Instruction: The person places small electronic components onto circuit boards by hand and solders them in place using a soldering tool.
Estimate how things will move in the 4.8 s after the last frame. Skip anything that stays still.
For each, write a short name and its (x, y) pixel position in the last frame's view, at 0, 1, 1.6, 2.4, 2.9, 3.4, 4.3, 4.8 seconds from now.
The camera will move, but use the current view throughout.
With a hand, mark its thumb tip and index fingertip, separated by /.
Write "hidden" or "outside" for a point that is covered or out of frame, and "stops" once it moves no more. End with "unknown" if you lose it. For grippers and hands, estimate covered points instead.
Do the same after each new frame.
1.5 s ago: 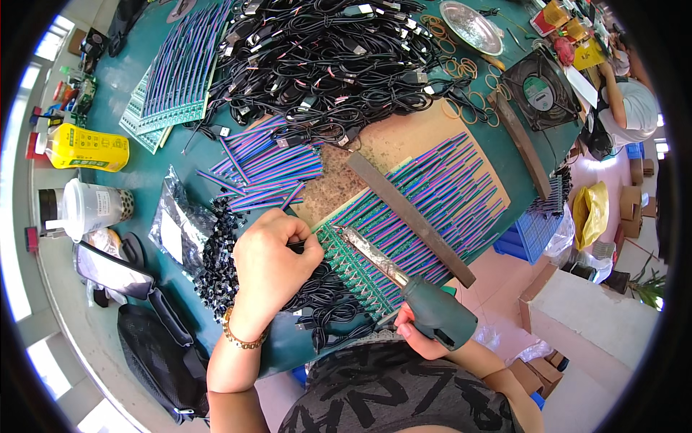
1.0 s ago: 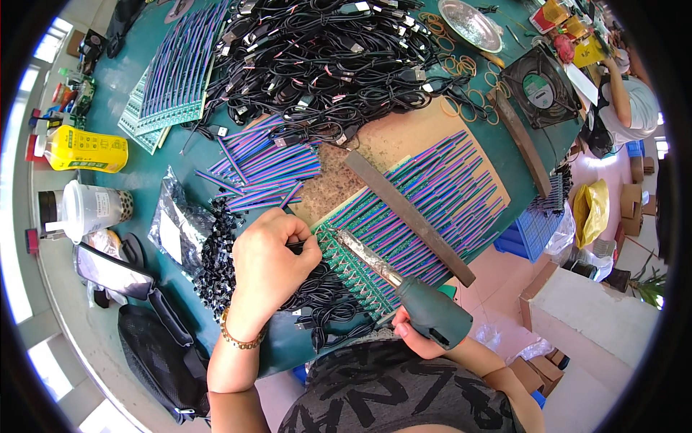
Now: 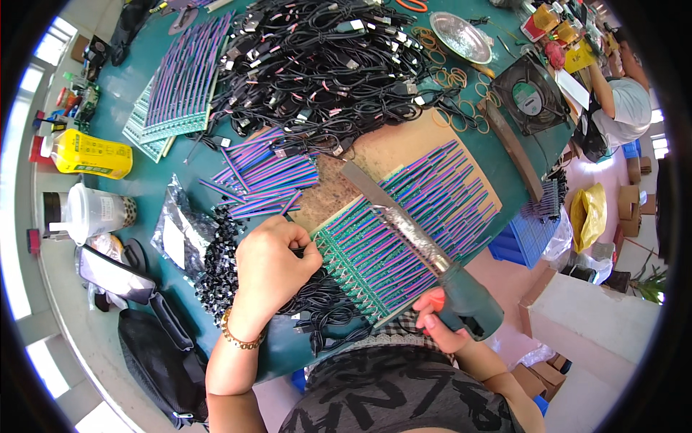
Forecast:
green soldering gun: (463, 292) (418, 297) (428, 308) (427, 313) (423, 311) (424, 310) (428, 310) (522, 284)
left hand: (307, 247)/(299, 249) (305, 244)/(299, 245) (307, 250)/(302, 247) (308, 263)/(306, 259) (299, 248)/(297, 243) (295, 248)/(294, 242) (309, 259)/(310, 256) (302, 247)/(293, 231)
right hand: (424, 320)/(425, 294) (395, 327)/(389, 313) (401, 333)/(398, 320) (405, 335)/(402, 322) (404, 332)/(401, 323) (404, 332)/(402, 322) (410, 328)/(406, 320) (475, 289)/(495, 268)

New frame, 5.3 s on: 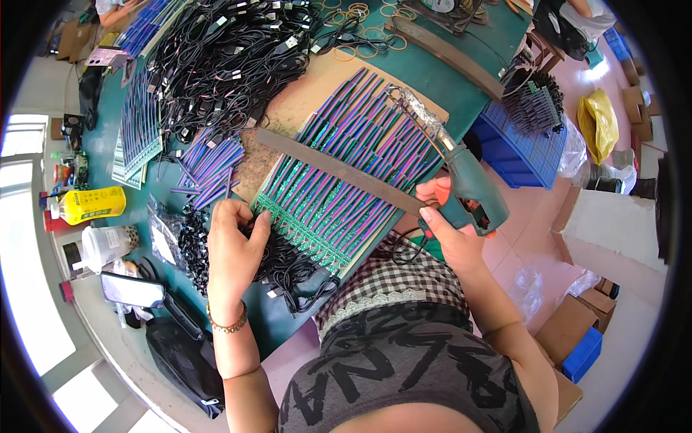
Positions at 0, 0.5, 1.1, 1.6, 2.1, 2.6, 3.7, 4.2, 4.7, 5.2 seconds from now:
green soldering gun: (470, 182) (462, 180) (440, 190) (432, 189) (431, 182) (452, 185) (446, 194) (446, 194) (474, 160) (407, 100)
circuit board panel with black cables: (305, 229) (306, 223) (305, 250) (312, 235) (339, 250) (332, 252) (299, 255) (267, 279) (114, 325) (191, 338)
flat rusty metal bar: (342, 171) (340, 176) (331, 192) (326, 190) (328, 184) (342, 186) (337, 192) (332, 192) (321, 200) (319, 204)
left hand: (265, 218)/(246, 215) (348, 283)/(330, 243) (331, 300)/(339, 276) (330, 284)/(326, 283) (293, 288)/(312, 277) (147, 270)/(127, 258) (311, 270)/(251, 216) (281, 279)/(246, 244) (114, 289)/(109, 277) (207, 317)/(202, 292)
right hand: (425, 212)/(436, 180) (423, 206)/(426, 192) (410, 218)/(412, 200) (404, 216)/(405, 198) (400, 215)/(403, 198) (414, 216)/(425, 197) (405, 241)/(418, 200) (398, 230)/(410, 206) (445, 190)/(440, 165) (407, 145)/(391, 126)

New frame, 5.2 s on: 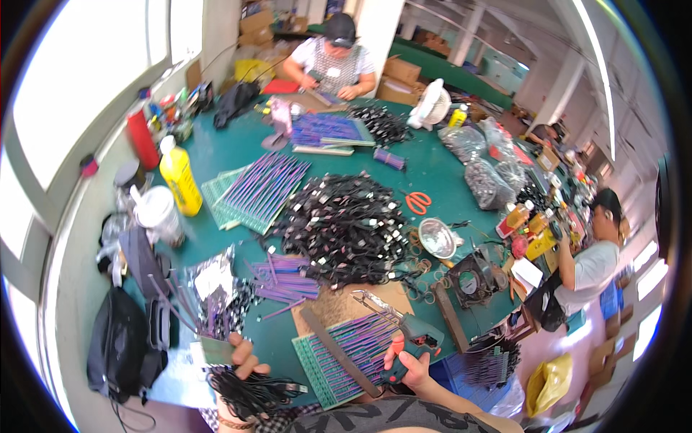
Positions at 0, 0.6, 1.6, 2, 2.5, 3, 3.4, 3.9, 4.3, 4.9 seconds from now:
green soldering gun: (416, 331) (430, 325) (429, 319) (429, 324) (424, 334) (417, 333) (441, 351) outside outside outside
circuit board panel with black cables: (225, 359) outside outside outside hidden hidden hidden hidden hidden hidden
left hand: (212, 351)/(232, 338) outside outside outside (274, 307)/(271, 298) (258, 314)/(259, 308) (269, 319)/(269, 317) (306, 403)/(317, 401) stops
right hand: (401, 353)/(398, 339) (423, 340)/(416, 327) (438, 312)/(422, 303) (420, 323)/(414, 315) (410, 349)/(407, 332) (403, 349)/(400, 332) (422, 365)/(423, 346) outside/(398, 427) outside outside

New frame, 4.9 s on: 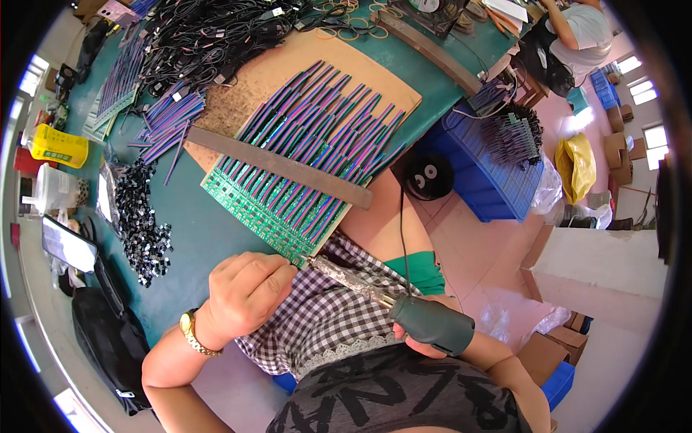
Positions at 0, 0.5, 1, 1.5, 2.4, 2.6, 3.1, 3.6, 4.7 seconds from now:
green soldering gun: (425, 320) (420, 326) (421, 326) (423, 327) (421, 326) (428, 319) (434, 296) (437, 284) (415, 297)
left hand: (287, 278)/(291, 269) (287, 278)/(290, 271) (286, 274)/(289, 269) (283, 272)/(289, 269) (280, 271)/(288, 268) (278, 272)/(284, 269) (151, 176)/(150, 170) (152, 187)/(150, 181) (284, 261)/(289, 254)
right hand: (399, 338)/(390, 316) (396, 341)/(392, 317) (397, 339)/(394, 315) (395, 344)/(384, 320) (392, 339)/(388, 320) (397, 335)/(388, 319) (403, 320)/(396, 308) (411, 311)/(398, 294) (395, 320)/(383, 307)

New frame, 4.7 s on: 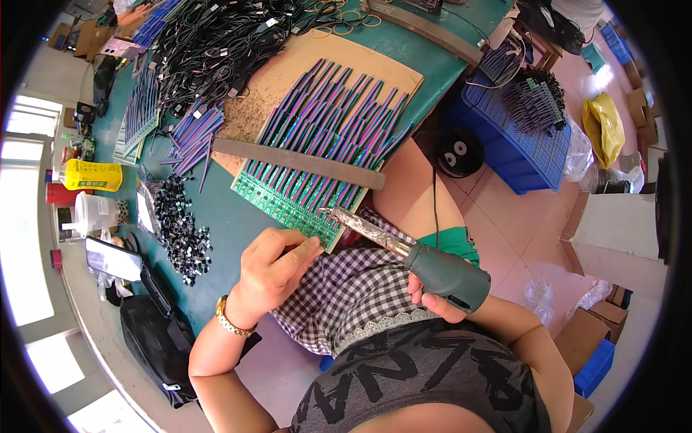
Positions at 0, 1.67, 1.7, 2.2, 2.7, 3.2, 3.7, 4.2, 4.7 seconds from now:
green soldering gun: (441, 274) (434, 297) (434, 298) (443, 303) (432, 302) (438, 296) (439, 284) (437, 279) (432, 282)
left hand: (312, 248)/(315, 241) (302, 264)/(305, 251) (303, 264)/(305, 251) (304, 259)/(305, 251) (304, 259)/(307, 250) (303, 262)/(305, 251) (188, 204)/(187, 198) (271, 231)/(273, 224) (294, 251)/(296, 244)
right hand: (422, 297)/(411, 285) (419, 305)/(406, 298) (419, 304)/(406, 299) (420, 308)/(412, 301) (417, 302)/(407, 300) (416, 303)/(409, 292) (421, 303)/(411, 287) (421, 293)/(415, 291) (412, 293)/(403, 289)

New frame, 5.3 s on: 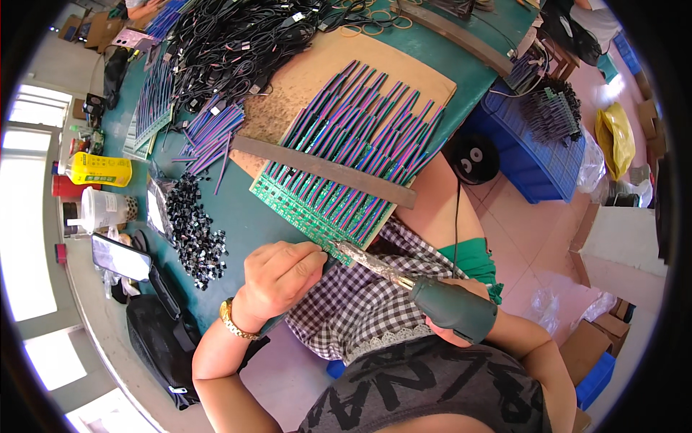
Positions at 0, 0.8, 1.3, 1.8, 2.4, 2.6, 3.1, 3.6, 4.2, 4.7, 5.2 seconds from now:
green soldering gun: (447, 304) (446, 308) (450, 308) (459, 307) (452, 309) (448, 309) (454, 306) (462, 306) (445, 307) (453, 306) (458, 298)
right hand: (428, 318)/(422, 307) (428, 314)/(420, 303) (431, 312)/(424, 307) (436, 318)/(429, 302) (427, 325)/(424, 310) (427, 318)/(425, 304) (431, 310)/(425, 304) (437, 310)/(430, 303) (429, 327)/(422, 309) (434, 332)/(425, 307) (431, 316)/(431, 298)

